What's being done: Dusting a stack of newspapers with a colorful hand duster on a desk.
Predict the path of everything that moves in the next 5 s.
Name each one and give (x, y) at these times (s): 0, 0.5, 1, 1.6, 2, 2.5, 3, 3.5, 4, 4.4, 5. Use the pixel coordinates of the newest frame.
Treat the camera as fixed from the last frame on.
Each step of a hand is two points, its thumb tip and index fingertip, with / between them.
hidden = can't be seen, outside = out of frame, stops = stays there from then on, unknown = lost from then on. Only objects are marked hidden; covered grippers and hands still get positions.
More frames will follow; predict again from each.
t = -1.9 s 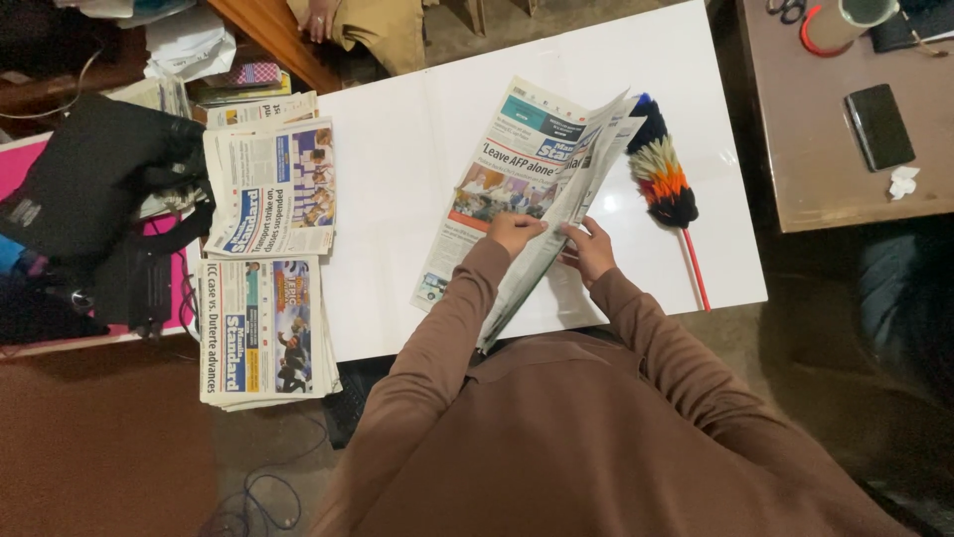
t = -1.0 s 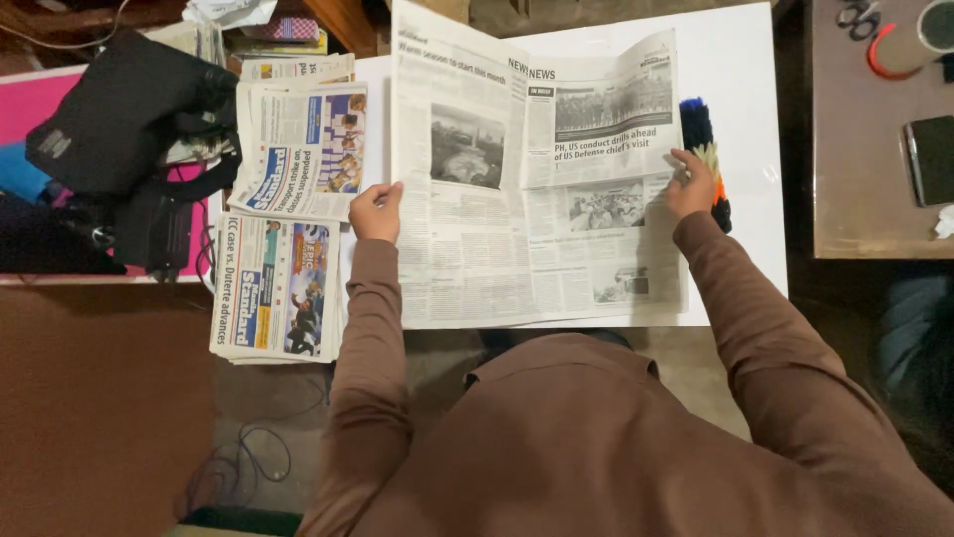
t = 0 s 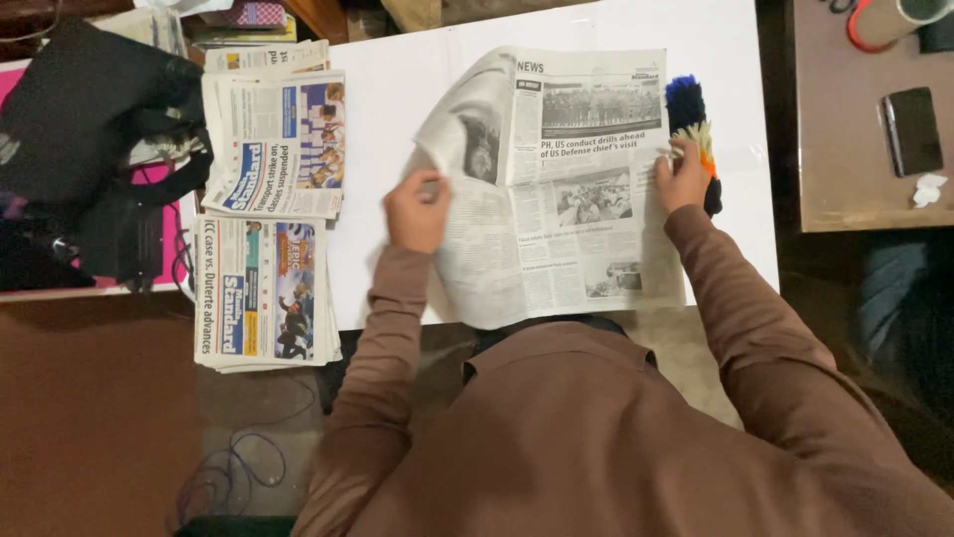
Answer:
Manila Standard newspaper with 'Leave AFP alone' headline: (549, 186) (565, 191) (570, 196) (575, 190) (558, 204) (540, 181) (539, 152) (528, 193) (542, 208) (558, 175) (554, 172)
left hand: (446, 181)/(440, 175) (619, 214)/(611, 206) (502, 207)/(468, 182) (466, 175)/(464, 172) (443, 152)/(453, 118) (433, 177)/(431, 126) (428, 191)/(438, 146) (425, 186)/(428, 137) (452, 165)/(426, 90) (575, 300)/(581, 267) (554, 310)/(572, 294)
right hand: (659, 160)/(668, 144) (625, 185)/(645, 157) (631, 197)/(642, 181) (648, 158)/(655, 135) (652, 154)/(662, 140) (654, 153)/(651, 150) (645, 184)/(660, 141) (658, 189)/(650, 160) (644, 183)/(661, 126) (615, 198)/(622, 187) (622, 185)/(618, 175)

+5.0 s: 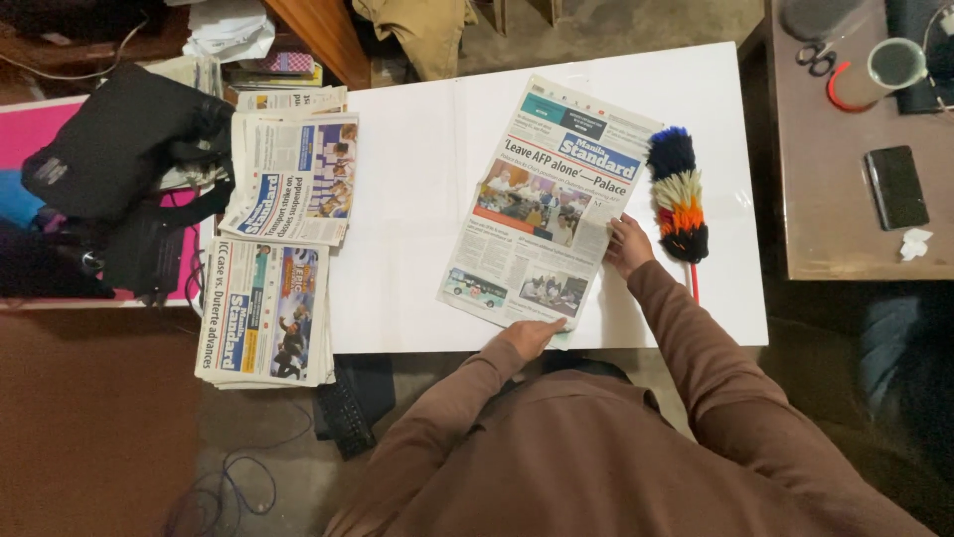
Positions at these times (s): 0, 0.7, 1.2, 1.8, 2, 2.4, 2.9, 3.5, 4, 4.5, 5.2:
Manila Standard newspaper with 'Leave AFP alone' headline: (550, 204) (556, 213) (563, 211) (561, 212) (555, 213) (547, 213) (540, 218) (539, 212) (546, 222) (527, 212) (509, 214)
left hand: (548, 335)/(565, 320) (532, 291)/(530, 282) (528, 294)/(526, 283) (550, 303)/(545, 288) (583, 321)/(567, 296) (584, 328)/(564, 292) (568, 308)/(560, 291) (555, 306)/(550, 292) (535, 256)/(531, 253) (391, 242)/(391, 242) (372, 286)/(359, 284)
right hand: (613, 218)/(611, 210) (633, 212)/(618, 208) (623, 215)/(627, 209) (622, 218)/(626, 209) (613, 216)/(620, 209) (604, 212)/(594, 225) (615, 209)/(589, 223) (611, 219)/(591, 227) (586, 252)/(588, 249) (643, 231)/(657, 198) (647, 225)/(639, 208)

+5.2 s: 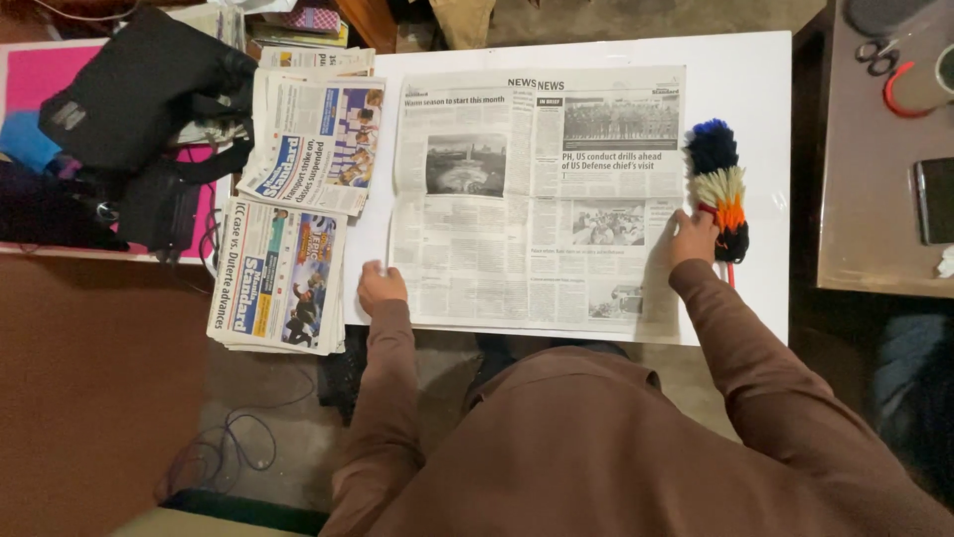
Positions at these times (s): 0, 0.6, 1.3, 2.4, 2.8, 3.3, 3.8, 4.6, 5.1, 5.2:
Manila Standard newspaper with 'Leave AFP alone' headline: (534, 204) (556, 202) (550, 203) (544, 209) stops
multicolored hand duster with red handle: (721, 204) (721, 204) (721, 204) (721, 204) (721, 204) (721, 204) (712, 207) (476, 208) (463, 332) (385, 319)
left hand: (393, 269)/(380, 266) (524, 265)/(514, 231) (548, 267)/(534, 229) (575, 198)/(546, 162) (559, 209)/(538, 173) (573, 210)/(556, 171) (554, 313)/(552, 276) (491, 299)/(483, 278) (424, 416)/(427, 391) (404, 395)/(398, 384)
right hand: (680, 232)/(673, 213) (598, 300)/(612, 250) (595, 300)/(609, 250) (607, 303)/(619, 252) (611, 303)/(623, 252) (613, 305)/(625, 253) (731, 290)/(748, 283) (497, 308)/(488, 296) (536, 312)/(536, 269) (537, 313)/(536, 270)

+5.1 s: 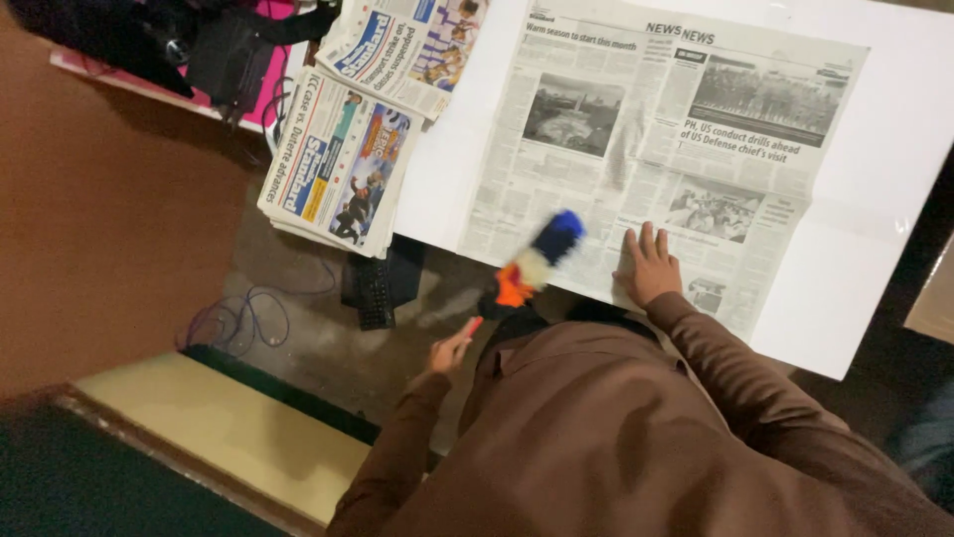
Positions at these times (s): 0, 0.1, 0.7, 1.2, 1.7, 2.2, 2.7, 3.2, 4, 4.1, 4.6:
multicolored hand duster with red handle: (525, 273) (448, 238) (561, 211) (564, 148) (549, 76) (511, 36) (548, 29) (595, 64) (548, 183) (571, 202) (523, 206)
left hand: (469, 344)/(477, 321) (453, 319)/(449, 307) (483, 256)/(491, 232) (497, 211)/(515, 193) (508, 151)/(516, 132) (510, 123)/(513, 98) (526, 110)/(528, 92) (542, 145)/(548, 125) (501, 258)/(508, 230) (510, 268)/(517, 249) (477, 274)/(481, 254)

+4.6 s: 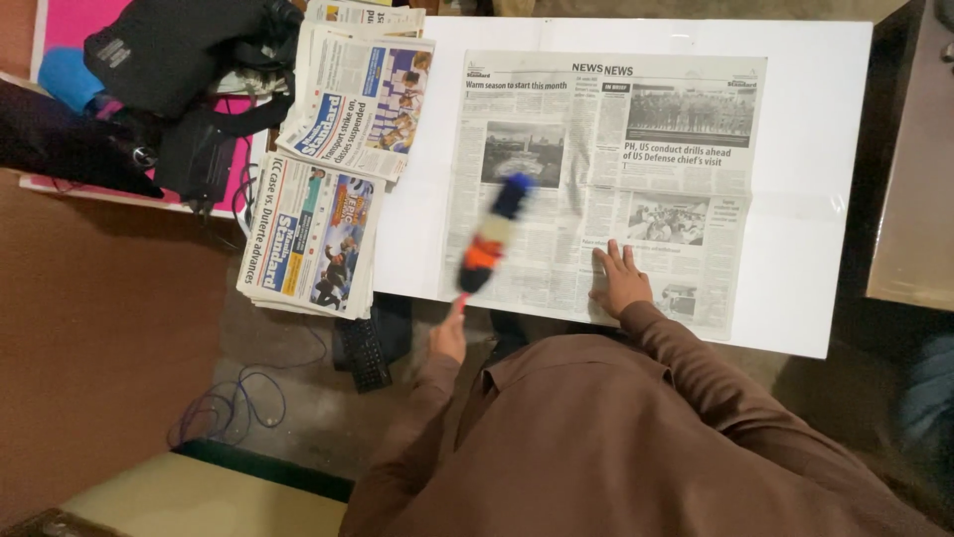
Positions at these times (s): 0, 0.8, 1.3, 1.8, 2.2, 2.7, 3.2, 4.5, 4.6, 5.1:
multicolored hand duster with red handle: (487, 245) (502, 306) (558, 191) (596, 311) (604, 295) (646, 239) (708, 169) (769, 84) (690, 128) (676, 194)
left hand: (455, 317)/(455, 296) (447, 359)/(451, 347) (534, 277)/(539, 258) (563, 323)/(576, 294) (556, 320)/(578, 286) (563, 313)/(583, 276) (572, 308)/(579, 275) (571, 299)/(582, 269) (572, 294)/(582, 265) (568, 312)/(590, 268)
right hand: (593, 296)/(596, 249) (591, 294)/(594, 248) (540, 266)/(539, 252) (616, 370)/(616, 376) (638, 352)/(641, 349) (662, 292)/(662, 295) (703, 232)/(694, 243) (757, 164)/(747, 177) (714, 207)/(713, 215) (688, 270)/(683, 275)

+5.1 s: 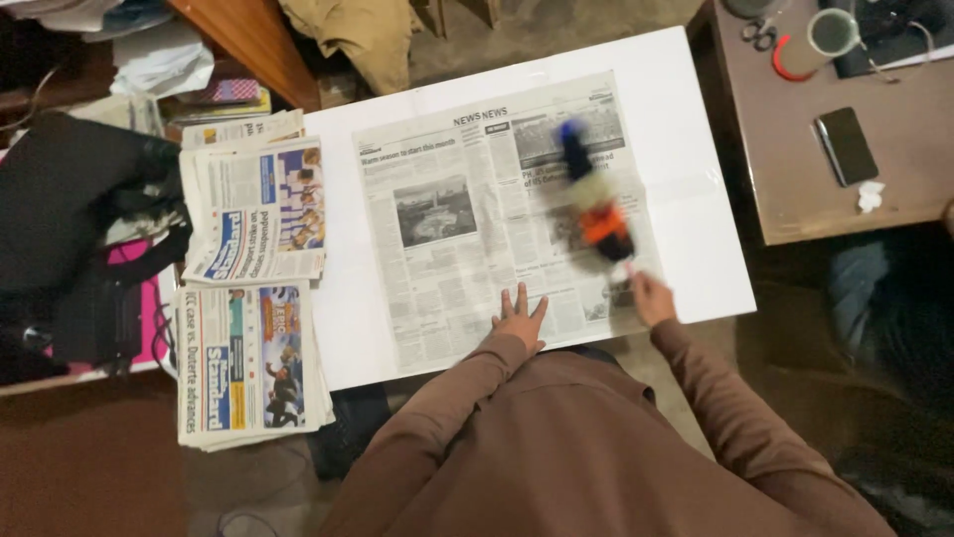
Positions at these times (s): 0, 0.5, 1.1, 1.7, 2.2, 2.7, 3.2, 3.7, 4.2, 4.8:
multicolored hand duster with red handle: (598, 209) (571, 292) (681, 278) (705, 220) (716, 195) stops
left hand: (540, 345)/(546, 298) (539, 349)/(546, 299) (540, 343)/(547, 293) (550, 343)/(552, 288) (550, 341)/(552, 286) (553, 334)/(554, 285) (553, 333)/(554, 286) (559, 336)/(551, 287) (565, 338)/(554, 287) (645, 312)/(653, 279)
right hand: (631, 273)/(629, 278) (634, 337)/(637, 344) (673, 349)/(671, 360) (719, 291)/(715, 299) (651, 275)/(671, 264) (658, 268)/(672, 264) (657, 280)/(675, 272) (636, 298)/(663, 270) (638, 286)/(657, 265) (648, 268)/(659, 259)

